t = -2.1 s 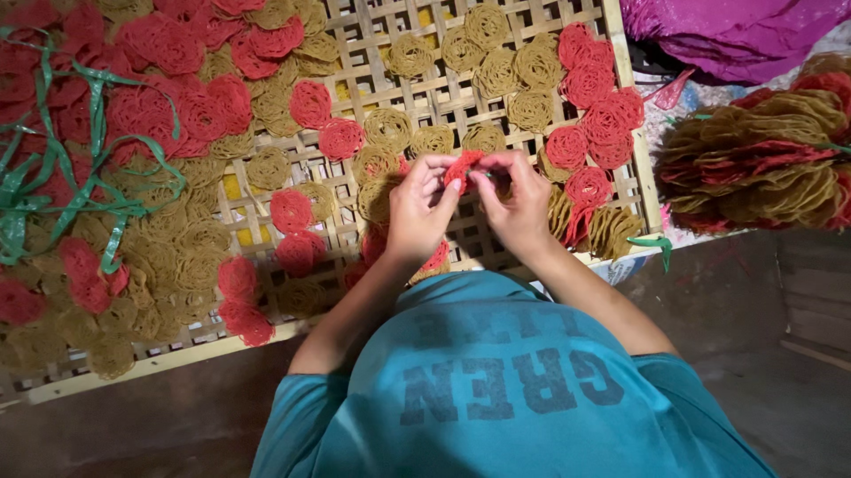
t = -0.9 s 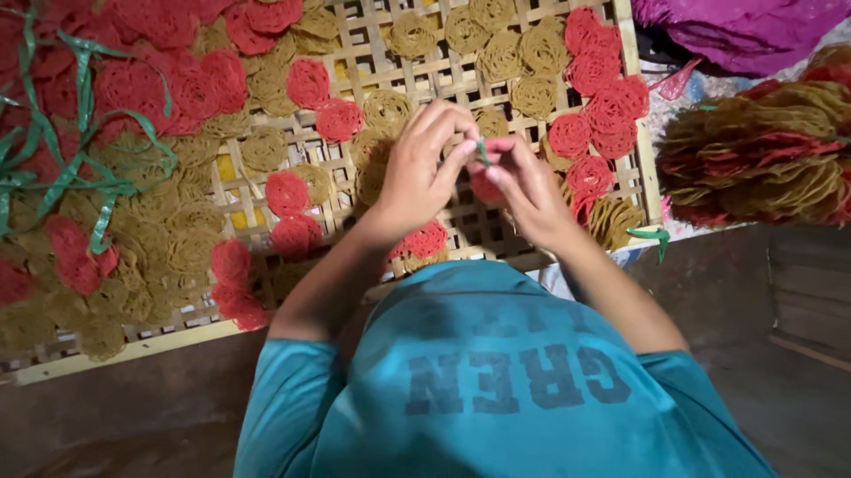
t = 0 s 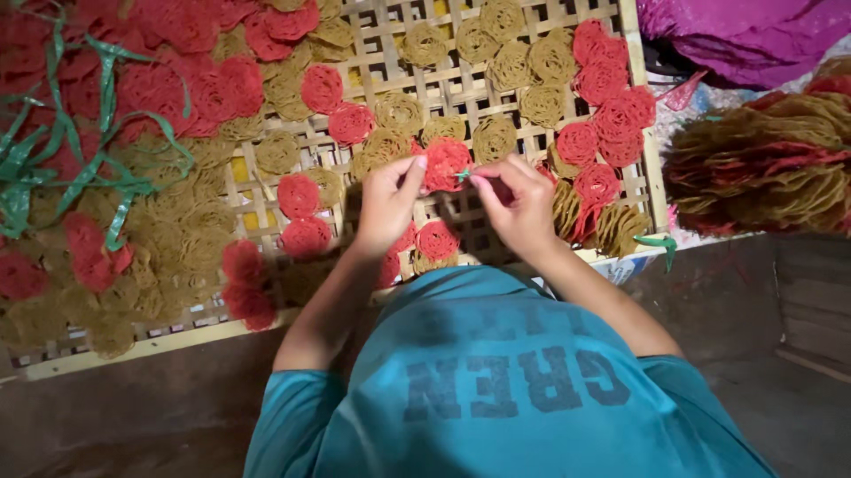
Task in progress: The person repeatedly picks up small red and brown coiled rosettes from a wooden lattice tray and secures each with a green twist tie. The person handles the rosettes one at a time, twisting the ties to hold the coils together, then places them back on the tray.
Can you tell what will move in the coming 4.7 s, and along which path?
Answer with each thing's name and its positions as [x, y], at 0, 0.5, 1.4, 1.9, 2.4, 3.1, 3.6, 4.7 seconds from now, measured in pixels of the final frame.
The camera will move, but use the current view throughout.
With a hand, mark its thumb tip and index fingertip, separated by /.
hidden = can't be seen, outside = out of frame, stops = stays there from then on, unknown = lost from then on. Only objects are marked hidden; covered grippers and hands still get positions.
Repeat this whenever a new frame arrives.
green tie strung with rosettes: [585, 219] [584, 220] [588, 220] [586, 218] [573, 219] [562, 223] [576, 209] [614, 209]
red coiled rosette: [444, 165] [457, 166] [467, 168] [458, 162] [445, 161] stops
red coiled rosette: hidden hidden hidden hidden hidden [173, 94] [451, 149] [526, 171]
left hand: [423, 160]/[431, 173] [439, 165]/[441, 154] [453, 176]/[467, 153] [454, 174]/[460, 144] [340, 108]/[329, 88] [197, 100]/[187, 79] [429, 152]/[432, 129] [503, 156]/[523, 117]
right hand: [476, 178]/[479, 174] [475, 177]/[483, 175] [479, 173]/[488, 172] [491, 171]/[488, 165] [494, 171]/[491, 169] [493, 163]/[487, 153] [470, 158]/[474, 158] [522, 170]/[519, 159]

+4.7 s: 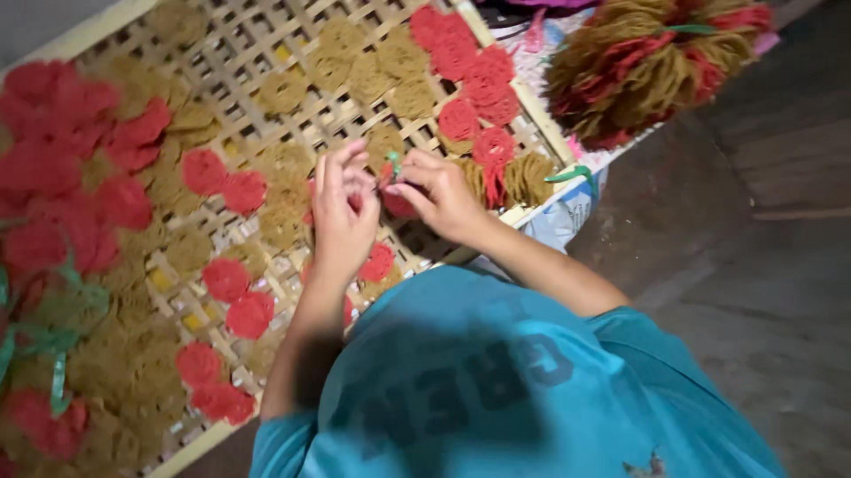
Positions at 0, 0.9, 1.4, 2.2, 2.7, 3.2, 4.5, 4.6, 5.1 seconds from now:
green tie strung with rosettes: [487, 183] [497, 153] [498, 149] [455, 181] [472, 168] [465, 179] stops
red coiled rosette: [396, 190] [446, 137] [441, 153] [406, 205] hidden hidden hidden hidden hidden
brown coiled rosette: hidden hidden hidden hidden hidden hidden [339, 231] [347, 228] [360, 224]
left hand: [367, 189]/[362, 148] [414, 98]/[437, 116] [340, 114]/[376, 141] [353, 236]/[354, 225] [372, 243]/[385, 250] [353, 252]/[359, 248] [330, 244]/[330, 216] [342, 247]/[343, 219] [360, 238]/[359, 214]
right hand: [393, 190]/[386, 181] [569, 154]/[559, 161] [553, 131]/[550, 131] [495, 153]/[481, 138] [386, 249]/[379, 242] [394, 237]/[394, 233] [380, 219]/[383, 215] [375, 221]/[376, 216] [372, 224]/[375, 218]

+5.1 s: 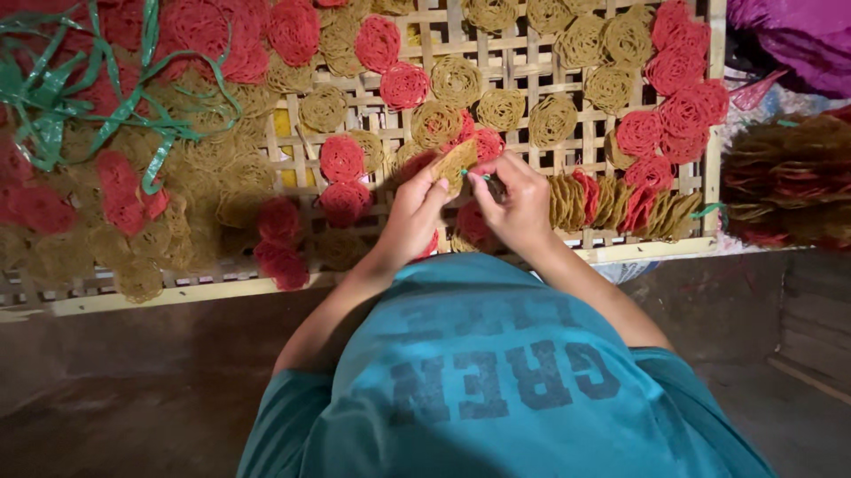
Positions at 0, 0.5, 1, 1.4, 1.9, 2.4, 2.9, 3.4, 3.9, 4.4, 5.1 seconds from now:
green tie strung with rosettes: [594, 202] [596, 202] [604, 210] [601, 196] [612, 199] [604, 204] [603, 204] [604, 205] [607, 207] [634, 219] [639, 218]
brown coiled rosette: [455, 166] [468, 165] [496, 185] [516, 197] hidden hidden hidden hidden hidden hidden hidden
brown coiled rosette: [465, 242] [465, 242] [465, 242] [457, 201] [448, 157] [476, 163] [485, 160] [481, 155] [503, 161] [533, 203] [544, 189]
left hand: [446, 179]/[460, 156] [453, 171]/[466, 156] [477, 166]/[468, 157] [493, 195]/[487, 177] [440, 167]/[451, 156] [456, 163]/[466, 163] [470, 179]/[475, 155] [468, 166]/[476, 151] [480, 157]/[489, 146] [517, 175]/[516, 166] [502, 111]/[504, 87]
right hand: [472, 175]/[479, 173] [476, 173]/[485, 170] [518, 182]/[518, 175] [523, 175]/[523, 176] [527, 171]/[526, 171] [492, 171]/[496, 166] [493, 165]/[497, 157] [497, 169]/[494, 143] [510, 163]/[518, 139] [562, 201]/[551, 192] [575, 161]/[576, 154]

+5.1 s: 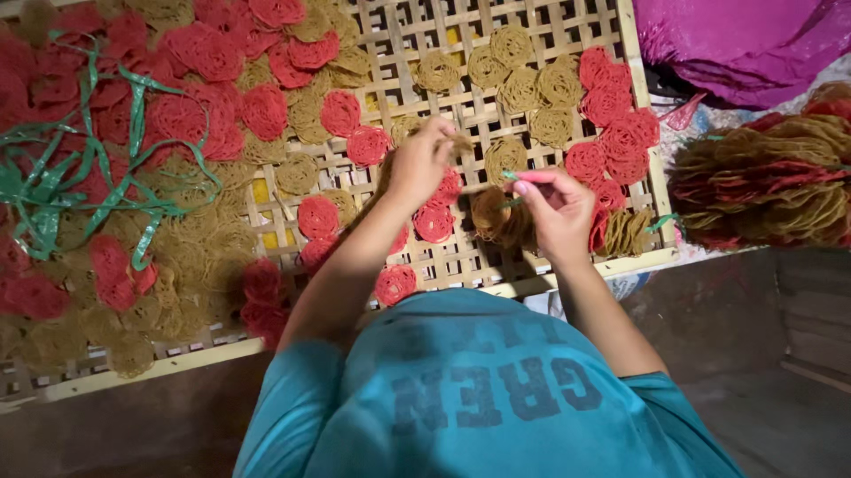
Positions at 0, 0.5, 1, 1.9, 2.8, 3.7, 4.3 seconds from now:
green tie strung with rosettes: [585, 226] [562, 227] stops
brown coiled rosette: [452, 139] [446, 183] [453, 189] [455, 192] [464, 207] [451, 186] [441, 200]
left hand: [456, 149]/[455, 129] [435, 179]/[442, 154] [443, 188]/[452, 159] [438, 197]/[452, 163] [441, 187]/[448, 173] [435, 209]/[445, 185] [443, 210]/[446, 206]
right hand: [519, 184]/[519, 177] [465, 193]/[470, 188] [462, 194]/[467, 187] [460, 197]/[464, 188] [489, 208]/[486, 199] [468, 210]/[473, 204] [462, 213]/[463, 204]

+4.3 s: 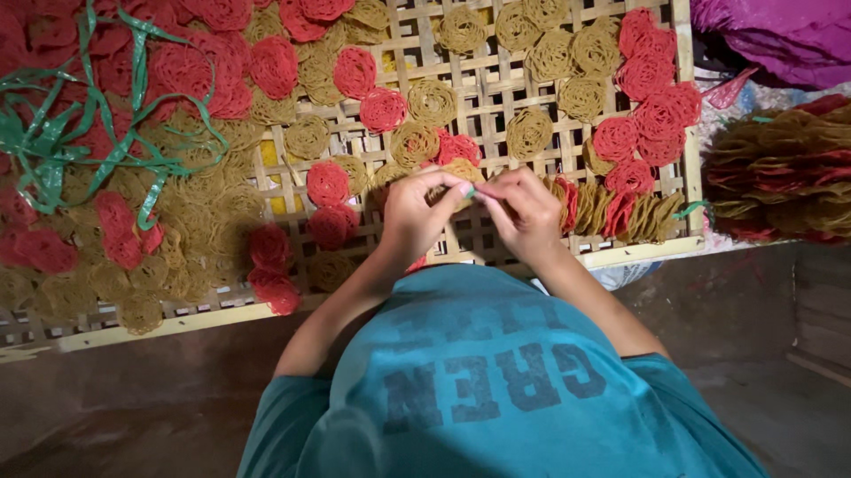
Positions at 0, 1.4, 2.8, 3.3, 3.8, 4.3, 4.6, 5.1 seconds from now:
brown coiled rosette: [460, 178] [466, 176] [464, 187] [481, 187] [494, 196] [500, 189] hidden hidden
brown coiled rosette: [431, 102] [431, 102] [431, 102] [431, 102] [431, 102] [427, 100] [433, 96] [462, 147]
left hand: [462, 188]/[465, 184] [461, 192]/[465, 153] [452, 199]/[463, 166] [467, 184]/[472, 178] [473, 167]/[459, 161] [425, 96]/[420, 71] [432, 106]/[419, 83] [453, 156]/[454, 129]
right hand: [482, 192]/[484, 183] [477, 191]/[481, 181] [491, 192]/[478, 160] [491, 181]/[492, 170] [509, 190]/[503, 183] [518, 169]/[506, 166] [513, 170]/[509, 158] [484, 164]/[486, 154]

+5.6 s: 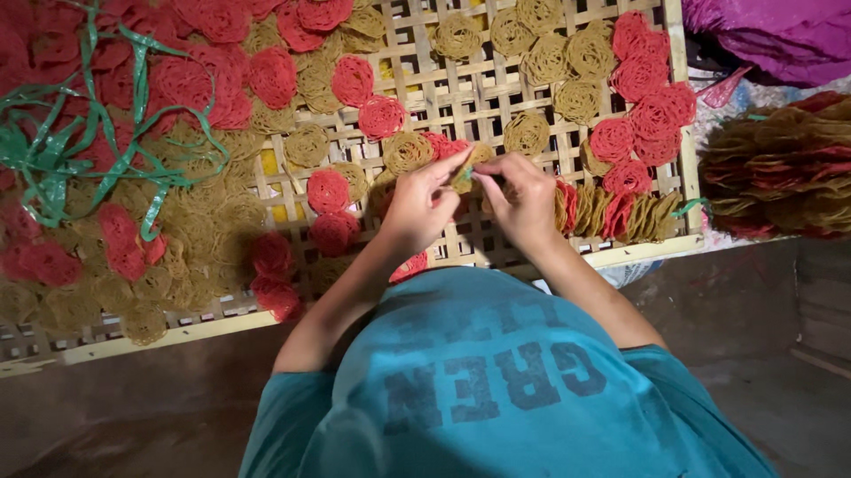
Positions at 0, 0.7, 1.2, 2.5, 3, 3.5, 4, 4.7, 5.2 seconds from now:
green tie strung with rosettes: [585, 211] [585, 215] [589, 211] [582, 207] [581, 210] [583, 208] [600, 198] [594, 213] [596, 214]
brown coiled rosette: [471, 167] [493, 202] [499, 187] hidden hidden hidden hidden hidden hidden
brown coiled rosette: [407, 151] [407, 151] [408, 152] [461, 178] [470, 178] [489, 197] [509, 175] hidden hidden
brown coiled rosette: [457, 36] [457, 36] [457, 36] [457, 36] [457, 36] [457, 36] [459, 13] [472, 141] [483, 161]
left hand: [451, 188]/[466, 152] [463, 170]/[464, 166] [415, 155]/[421, 121] [447, 187]/[459, 158] [454, 184]/[449, 176] [482, 161]/[479, 143] [456, 40]/[464, 7] [453, 153]/[470, 137] [455, 171]/[473, 150]
right hand: [480, 175]/[484, 166] [508, 190]/[494, 179] [520, 163]/[514, 163] [468, 184]/[478, 181] [483, 195]/[474, 173] [497, 175]/[495, 167] [523, 153]/[526, 149] [498, 159]/[506, 160] [496, 164]/[506, 163]

